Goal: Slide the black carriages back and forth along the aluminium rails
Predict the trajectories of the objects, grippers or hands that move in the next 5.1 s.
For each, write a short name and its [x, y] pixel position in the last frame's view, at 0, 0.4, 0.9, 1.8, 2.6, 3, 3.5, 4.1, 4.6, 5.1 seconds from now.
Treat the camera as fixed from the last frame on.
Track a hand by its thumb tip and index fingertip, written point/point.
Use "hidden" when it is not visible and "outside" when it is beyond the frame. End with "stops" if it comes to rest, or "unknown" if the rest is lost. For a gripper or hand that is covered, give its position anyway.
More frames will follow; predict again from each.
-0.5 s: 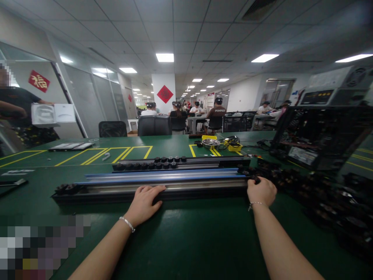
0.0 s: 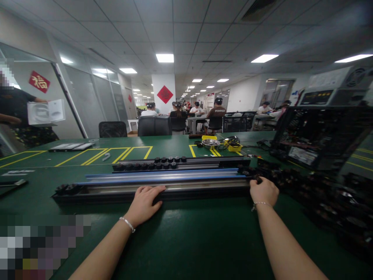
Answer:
black wheeled carriage: [258, 180] [259, 181] [263, 180] [269, 181] [288, 187] [292, 191] hidden hidden hidden hidden
black wheeled carriage: [71, 188] [71, 188] [71, 188] [71, 188] [71, 188] [71, 188] [71, 188] [74, 187] [75, 187] [79, 186]
left hand: [159, 202]/[166, 188] [160, 202]/[166, 188] [159, 202]/[166, 188] [159, 202]/[166, 188] [159, 201]/[166, 188] [160, 201]/[166, 189] [153, 192]/[155, 182] [87, 185]/[75, 179] [84, 186]/[75, 183] [89, 184]/[76, 184]
right hand: [255, 181]/[258, 178] [255, 181]/[259, 178] [258, 180]/[263, 178] [263, 181]/[268, 179] [278, 186]/[287, 186] [280, 191]/[293, 189] [267, 181]/[265, 177] [250, 181]/[249, 176] stops

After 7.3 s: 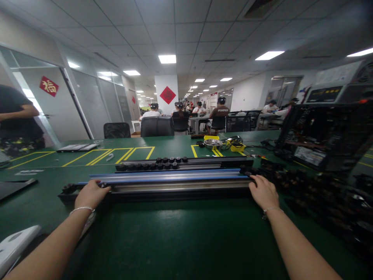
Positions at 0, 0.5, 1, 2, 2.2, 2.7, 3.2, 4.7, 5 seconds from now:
black wheeled carriage: [102, 184] [105, 185] [111, 184] [117, 184] [118, 184] [122, 184] [126, 183] [129, 185] [129, 185]
left hand: [111, 185]/[100, 183] [114, 185]/[104, 183] [118, 185]/[110, 182] [124, 185]/[116, 182] [125, 185]/[117, 182] [129, 186]/[122, 181] [132, 185]/[125, 182] stops

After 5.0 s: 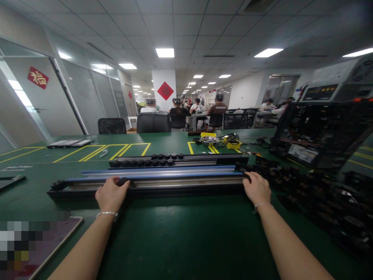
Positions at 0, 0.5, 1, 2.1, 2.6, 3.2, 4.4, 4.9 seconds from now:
black wheeled carriage: [122, 182] [122, 183] [126, 182] [132, 181] [135, 181] [138, 182] [143, 182] [144, 182]
left hand: [128, 180]/[118, 179] [129, 180]/[120, 179] [132, 180]/[122, 179] [138, 180]/[128, 178] [141, 180]/[131, 177] [143, 180]/[133, 177] [148, 180]/[140, 178] [149, 181]/[141, 178]

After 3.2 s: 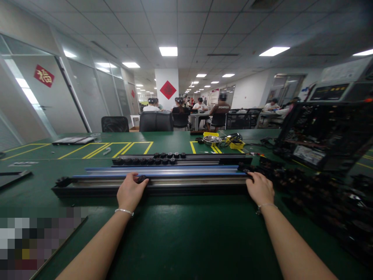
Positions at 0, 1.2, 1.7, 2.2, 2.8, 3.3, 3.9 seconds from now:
black wheeled carriage: [140, 180] [146, 180] [147, 180] [149, 179] [152, 180] [154, 180] [157, 180]
left hand: [146, 178]/[136, 175] [151, 179]/[143, 176] [152, 179]/[144, 176] [153, 179]/[146, 176] [156, 180]/[149, 177] [157, 180]/[152, 178] [158, 182]/[154, 179]
right hand: [250, 179]/[248, 174] [250, 179]/[247, 174] [245, 178]/[243, 174] [231, 179]/[227, 176] stops

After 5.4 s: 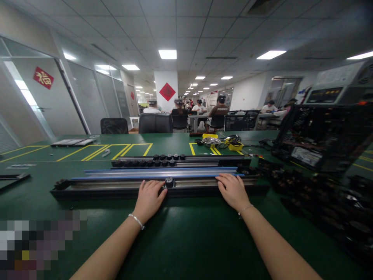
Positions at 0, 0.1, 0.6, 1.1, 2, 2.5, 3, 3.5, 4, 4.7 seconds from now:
black wheeled carriage: [169, 183] [170, 183] [173, 182] [175, 182] [182, 182] [189, 181] [195, 181] [198, 181] stops
right hand: [220, 182]/[215, 179] [216, 183]/[211, 180] [193, 195]/[187, 184] [187, 198]/[179, 185] [193, 195]/[185, 186] [199, 195]/[192, 186] [198, 189]/[197, 186] [197, 185]/[200, 177] [198, 183]/[198, 177] [200, 183]/[199, 176]

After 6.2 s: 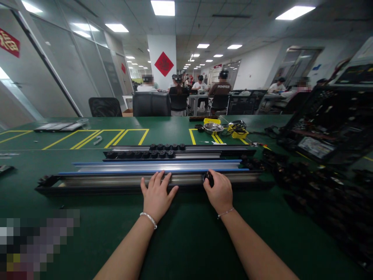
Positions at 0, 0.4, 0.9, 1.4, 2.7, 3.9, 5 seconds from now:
black wheeled carriage: [209, 178] [210, 178] [214, 177] [221, 177] [232, 176] [243, 175] [257, 174]
right hand: [208, 179]/[208, 171] [210, 179]/[210, 170] [214, 179]/[215, 170] [219, 178]/[220, 170] [230, 178]/[232, 170] [242, 176]/[243, 170] [257, 176]/[260, 169]

